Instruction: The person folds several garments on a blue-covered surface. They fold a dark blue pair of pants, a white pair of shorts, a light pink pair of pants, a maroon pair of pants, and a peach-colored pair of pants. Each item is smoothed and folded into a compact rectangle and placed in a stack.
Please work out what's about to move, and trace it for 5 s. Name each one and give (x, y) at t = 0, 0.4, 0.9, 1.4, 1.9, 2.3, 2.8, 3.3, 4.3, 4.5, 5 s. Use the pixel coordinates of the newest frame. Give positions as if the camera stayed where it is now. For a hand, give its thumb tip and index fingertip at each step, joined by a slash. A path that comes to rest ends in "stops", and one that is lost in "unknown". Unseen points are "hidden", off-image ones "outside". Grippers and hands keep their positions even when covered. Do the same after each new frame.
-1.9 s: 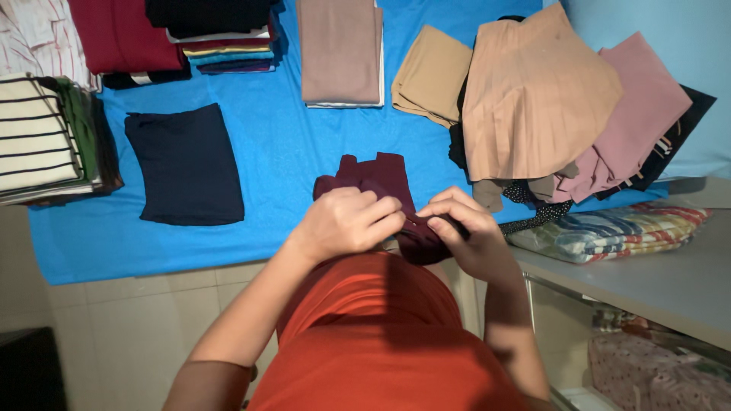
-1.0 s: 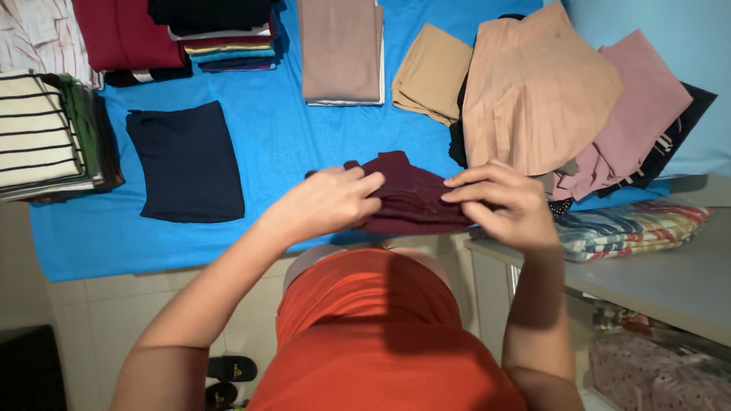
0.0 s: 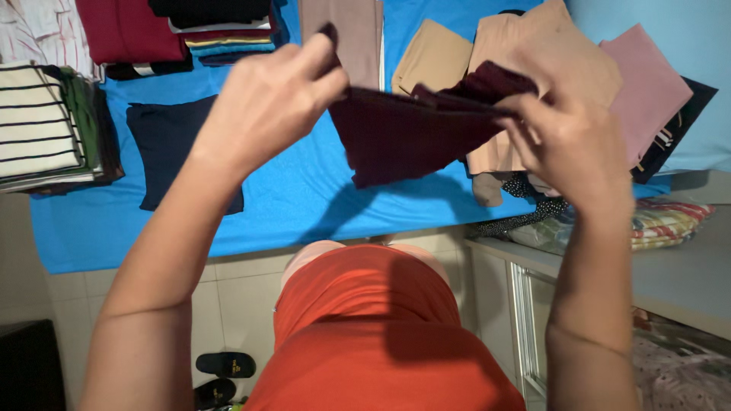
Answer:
maroon pants: (409, 128) (408, 129) (413, 120) (388, 96) (389, 72) (398, 88) (385, 100) (379, 120) (362, 194) (357, 186) (359, 160)
left hand: (333, 92)/(321, 87) (344, 108)/(318, 88) (355, 95)/(328, 8) (347, 68)/(347, 18) (337, 52)/(325, 35) (325, 97)/(331, 20) (345, 42)/(340, 11) (320, 147)/(333, 121) (345, 275)/(343, 255) (345, 262)/(347, 252) (343, 161)/(334, 151)
right hand: (500, 118)/(504, 107) (492, 132)/(523, 111) (498, 116)/(520, 82) (457, 52)/(474, 20) (468, 40)/(480, 10) (470, 82)/(463, 50) (461, 62)/(457, 48) (453, 150)/(436, 126) (400, 273)/(393, 266) (396, 266)/(385, 251) (392, 173)/(393, 162)

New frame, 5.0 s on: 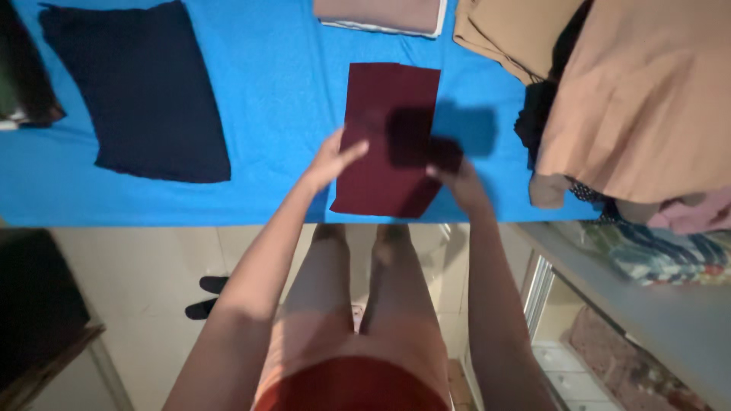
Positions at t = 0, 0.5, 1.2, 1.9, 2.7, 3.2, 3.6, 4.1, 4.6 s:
maroon pants: (388, 143) (389, 131) (388, 136) (386, 133) (390, 128) (388, 128) (392, 121) (409, 54) outside
left hand: (365, 146)/(354, 122) (348, 169)/(339, 168) (343, 183)/(330, 183) (344, 102)/(340, 100) (351, 109)/(344, 109) (330, 161)/(328, 167) (361, 139)/(344, 146) outside outside
right hand: (430, 168)/(435, 149) (416, 153)/(432, 145) (412, 182)/(424, 179) (435, 116)/(439, 116) (436, 104)/(441, 101) (416, 167)/(429, 167) (408, 131)/(424, 123) outside outside

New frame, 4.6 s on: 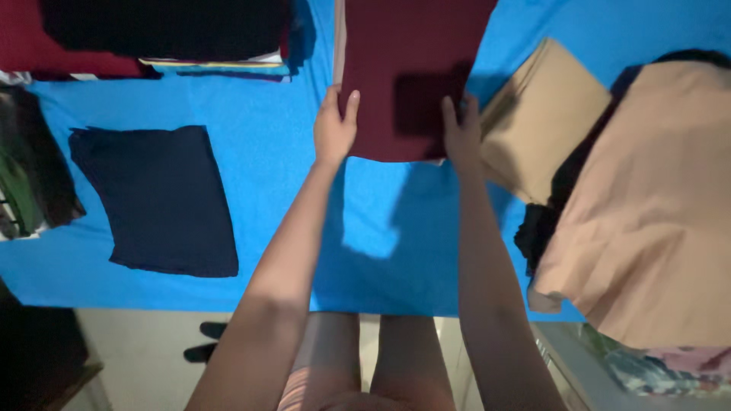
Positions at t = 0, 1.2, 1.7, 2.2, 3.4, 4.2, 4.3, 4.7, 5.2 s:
peach pleated garment: (645, 200) (645, 200) (645, 200) (645, 200) (468, 296) outside outside outside outside
left hand: (354, 89)/(343, 83) (357, 80)/(340, 72) (406, 120)/(401, 81) (390, 190)/(381, 157) (495, 346)/(496, 331) outside outside outside outside
right hand: (449, 95)/(463, 87) (450, 95)/(469, 91) (409, 121)/(426, 93) (470, 193)/(479, 178) (557, 397)/(575, 375) outside outside outside outside

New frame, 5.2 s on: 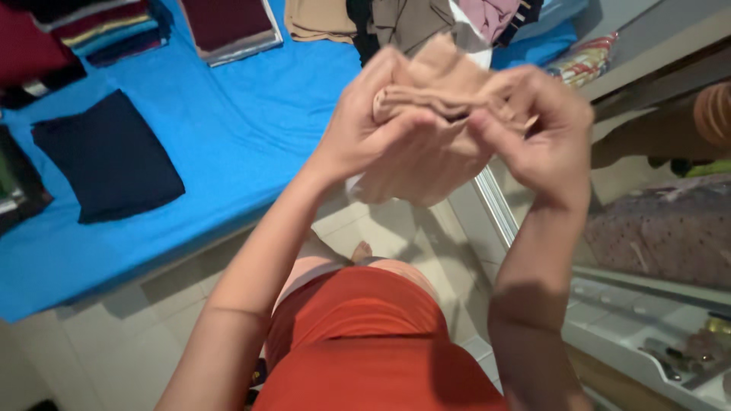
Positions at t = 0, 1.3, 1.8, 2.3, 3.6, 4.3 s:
peach pleated garment: (440, 126) (383, 132) (330, 82) (240, 13) (272, 114) (273, 119)
right hand: (478, 122)/(521, 130) (407, 192)/(407, 159) (400, 122)/(400, 109) (390, 63)/(395, 43) (303, 114)/(293, 86) (307, 137)/(303, 133)

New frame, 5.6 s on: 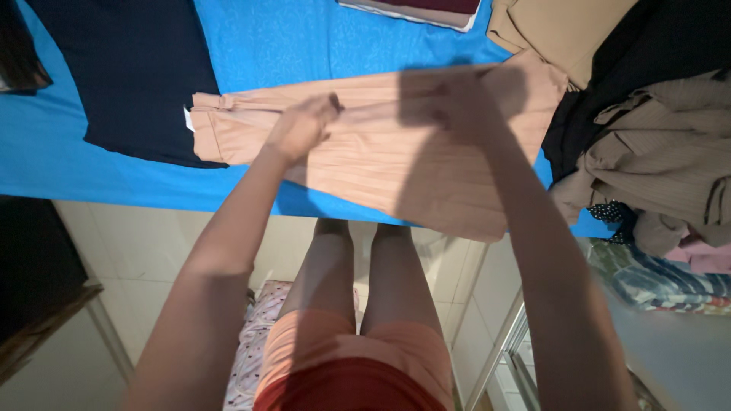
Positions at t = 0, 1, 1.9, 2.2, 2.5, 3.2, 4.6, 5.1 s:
peach pleated garment: (394, 146) (391, 205) (382, 204) (383, 197) (381, 199) (397, 191) (397, 155) (402, 153)
left hand: (326, 136)/(337, 114) (325, 307)/(345, 287) (367, 344)/(372, 345) (368, 345)/(361, 342) (362, 349)/(362, 348) (405, 279)/(421, 271) (255, 170)/(254, 161) (234, 125)/(224, 119)
right hand: (441, 120)/(434, 106) (414, 342)/(413, 320) (435, 194)/(447, 171) (427, 225)/(426, 214) (413, 282)/(403, 279) (496, 291)/(494, 289) (550, 83)/(551, 78) (575, 85)/(578, 84)

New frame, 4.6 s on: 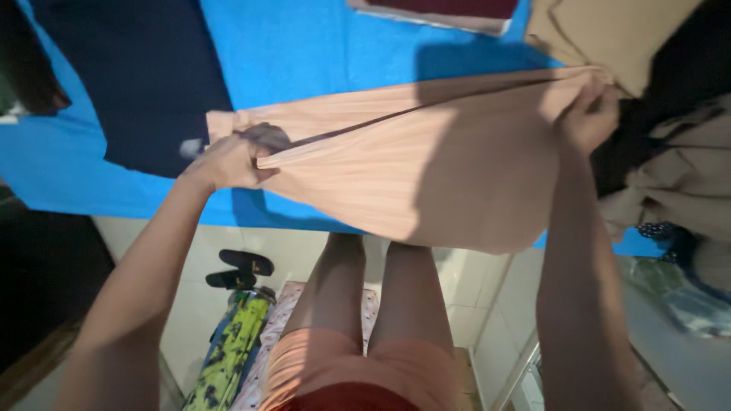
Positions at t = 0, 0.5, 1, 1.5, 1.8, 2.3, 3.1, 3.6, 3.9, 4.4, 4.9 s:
peach pleated garment: (417, 160) (422, 158) (413, 166) (418, 170) (405, 168) (423, 177) (420, 154) (417, 155) (405, 154) (398, 151) (459, 161)
left hand: (269, 172)/(268, 162) (249, 125)/(240, 119) (378, 192)/(389, 159) (394, 254)/(416, 222) (388, 247)/(415, 235) (403, 229)/(404, 217) (385, 176)/(371, 174) (329, 185)/(318, 179) (269, 157)/(240, 168) (257, 166)/(226, 150) (382, 198)/(355, 156)
right hand: (593, 83)/(594, 77) (623, 87)/(627, 85) (480, 133)/(510, 114) (505, 259)/(528, 259) (477, 268)/(486, 260) (511, 290)/(516, 264) (566, 173)/(573, 170) (377, 223)/(384, 194) (325, 213)/(349, 177) (277, 186)/(301, 149) (380, 187)/(400, 173)

